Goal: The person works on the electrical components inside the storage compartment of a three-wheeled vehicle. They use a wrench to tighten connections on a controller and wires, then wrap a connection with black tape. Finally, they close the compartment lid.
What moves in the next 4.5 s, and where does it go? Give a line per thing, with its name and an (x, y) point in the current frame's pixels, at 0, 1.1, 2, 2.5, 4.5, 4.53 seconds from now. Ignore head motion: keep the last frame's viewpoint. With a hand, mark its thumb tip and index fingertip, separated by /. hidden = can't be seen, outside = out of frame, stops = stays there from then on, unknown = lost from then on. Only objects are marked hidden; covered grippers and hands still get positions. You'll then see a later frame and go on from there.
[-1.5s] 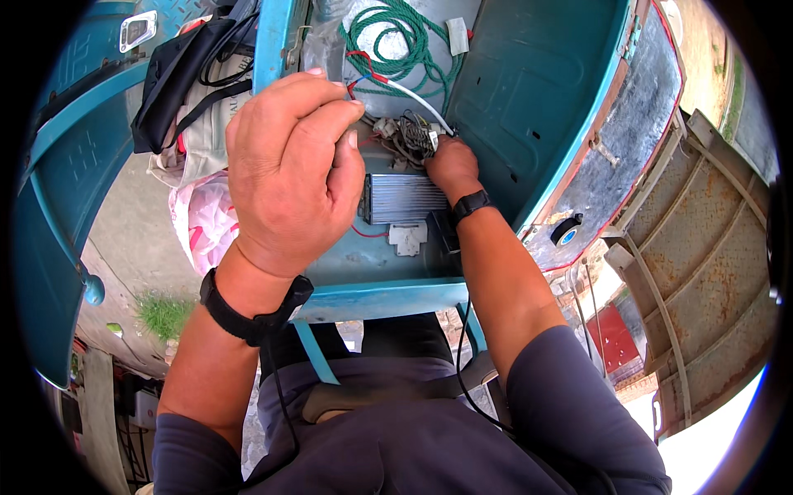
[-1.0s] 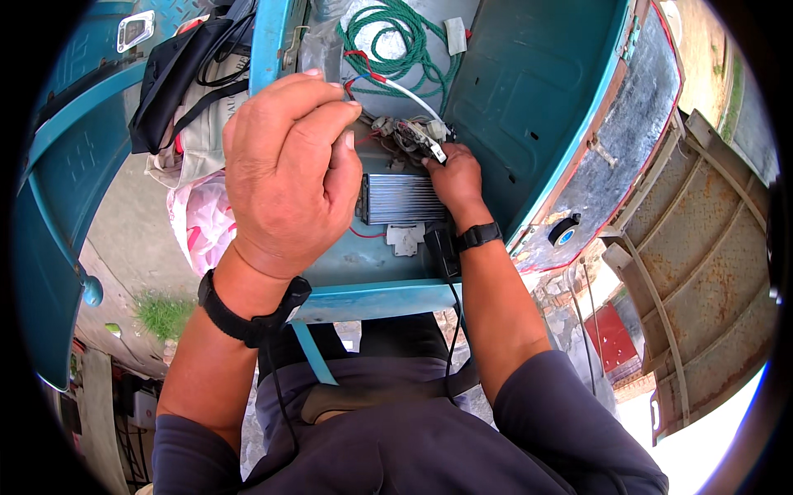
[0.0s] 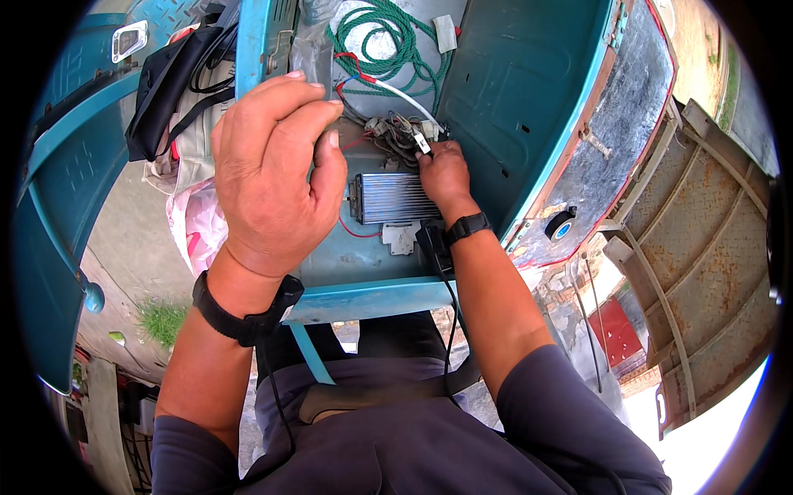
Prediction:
right hand: (420, 154)/(424, 149) (427, 143)/(430, 146) (425, 137)/(424, 143) (416, 136)/(421, 143) (420, 137)/(423, 129) (421, 136)/(423, 129)

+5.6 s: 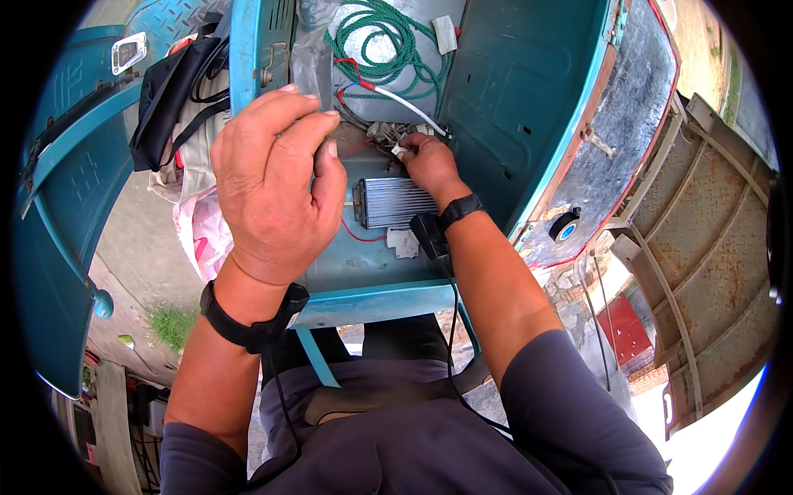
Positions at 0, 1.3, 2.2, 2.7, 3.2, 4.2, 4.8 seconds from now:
wire bundle with terminal block: (394, 140) (424, 158) (398, 144) stops
right hand: (402, 152)/(405, 143) (484, 133)/(482, 111) (425, 164)/(416, 140) (420, 171)/(406, 153) (415, 177)/(399, 161) (405, 175)/(397, 166) (418, 165)/(418, 143)

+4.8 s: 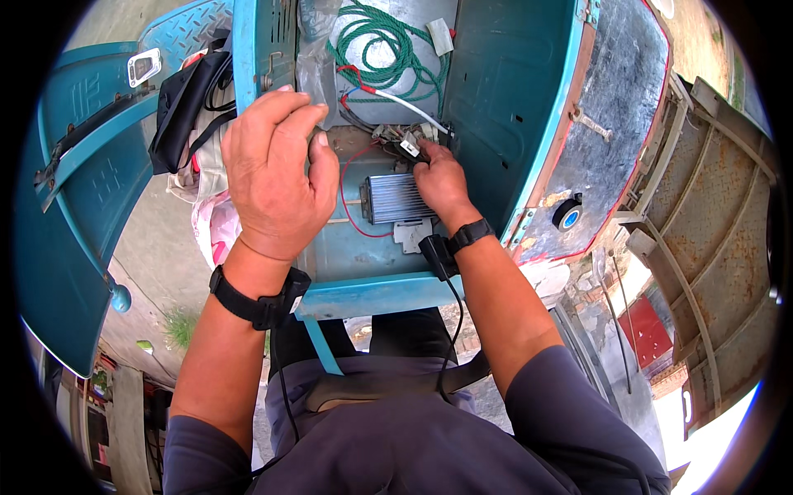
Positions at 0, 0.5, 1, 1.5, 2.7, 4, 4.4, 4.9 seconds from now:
wire bundle with terminal block: (403, 145) (404, 143) (413, 149) (413, 149) (421, 152) (399, 134) (394, 134) (407, 141)
left hand: (310, 139)/(320, 108) (308, 138)/(318, 106) (310, 134)/(320, 105) (312, 133)/(320, 103) (431, 148)/(435, 143) (443, 161)/(441, 155) (437, 166)/(435, 164) (348, 80)/(341, 66)
right hand: (423, 163)/(422, 142) (428, 147)/(429, 127) (488, 195)/(482, 170) (622, 308)/(627, 278) (491, 353)/(498, 329) (489, 360)/(490, 338) stops

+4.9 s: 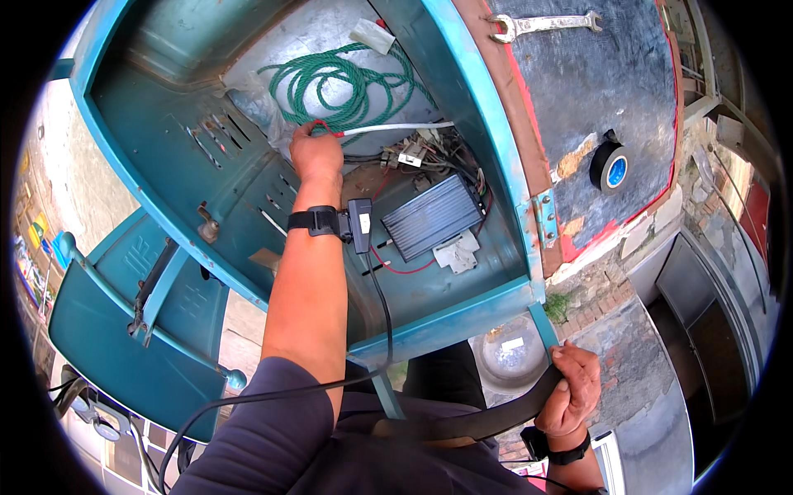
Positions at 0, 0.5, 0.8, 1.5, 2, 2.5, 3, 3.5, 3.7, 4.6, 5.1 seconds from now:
left hand: (327, 132)/(316, 121) (349, 165)/(336, 147) (350, 177)/(333, 160) (340, 173)/(325, 162) (409, 188)/(411, 180) (412, 189)/(419, 180) (412, 185)/(418, 173) (411, 181)/(418, 172) (408, 181)/(414, 172) (411, 188)/(415, 181) (403, 180)/(406, 173)

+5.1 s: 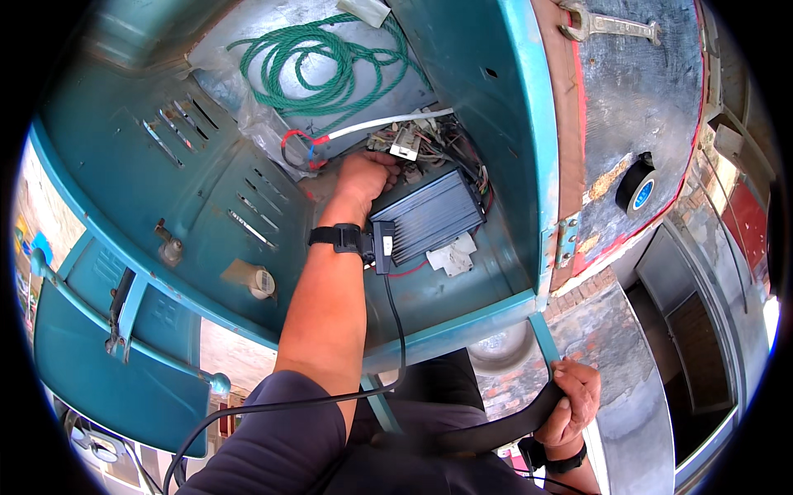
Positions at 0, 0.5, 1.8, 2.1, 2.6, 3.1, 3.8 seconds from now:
white cable with red ends: (370, 124) (370, 124) (370, 124) (370, 124) (388, 121) (413, 164) (395, 138)
left hand: (390, 168)/(393, 160) (297, 192)/(294, 166) (182, 260)/(174, 236) (180, 261)/(171, 239) (376, 123)/(383, 105) (403, 176)/(405, 165) (384, 143)/(384, 119)
right hand: (561, 399)/(557, 375) (566, 386)/(563, 362) (568, 385)/(559, 368) (565, 386)/(556, 369) (562, 393)/(554, 376) (559, 394)/(552, 377) (562, 388)/(555, 369)

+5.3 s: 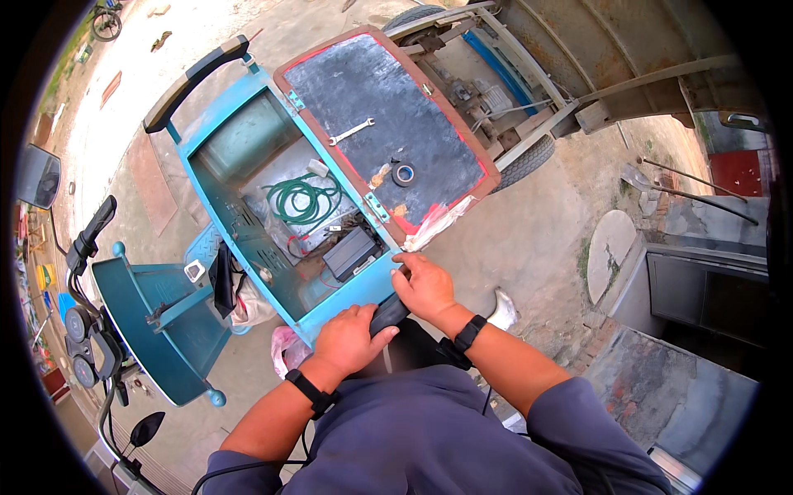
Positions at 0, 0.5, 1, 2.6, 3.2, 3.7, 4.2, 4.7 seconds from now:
black tape roll with blue core: (404, 174) (405, 174) (412, 170) (237, 320) (218, 315) hidden hidden hidden
silver open-end wrench: (352, 131) (352, 131) (352, 131) (352, 131) (352, 131) (352, 131) (356, 130) (358, 152)
gray hinged lid with brown rim: (387, 134) (387, 134) (387, 134) (413, 106) (431, 101) (401, 136) (389, 142) (397, 128)
left hand: (395, 331)/(374, 311) (394, 336)/(374, 317) (397, 340)/(374, 318) (242, 312)/(229, 318) (221, 325)/(212, 341) (225, 295)/(216, 293) (342, 150)/(343, 140) (343, 168)/(340, 161)
right hand: (398, 271)/(397, 256) (406, 199)/(413, 164) (403, 183)/(410, 160) (484, 152)/(492, 137) (498, 139)/(507, 132) (472, 131)/(484, 127) (485, 149)/(482, 160) (501, 139)/(498, 151)

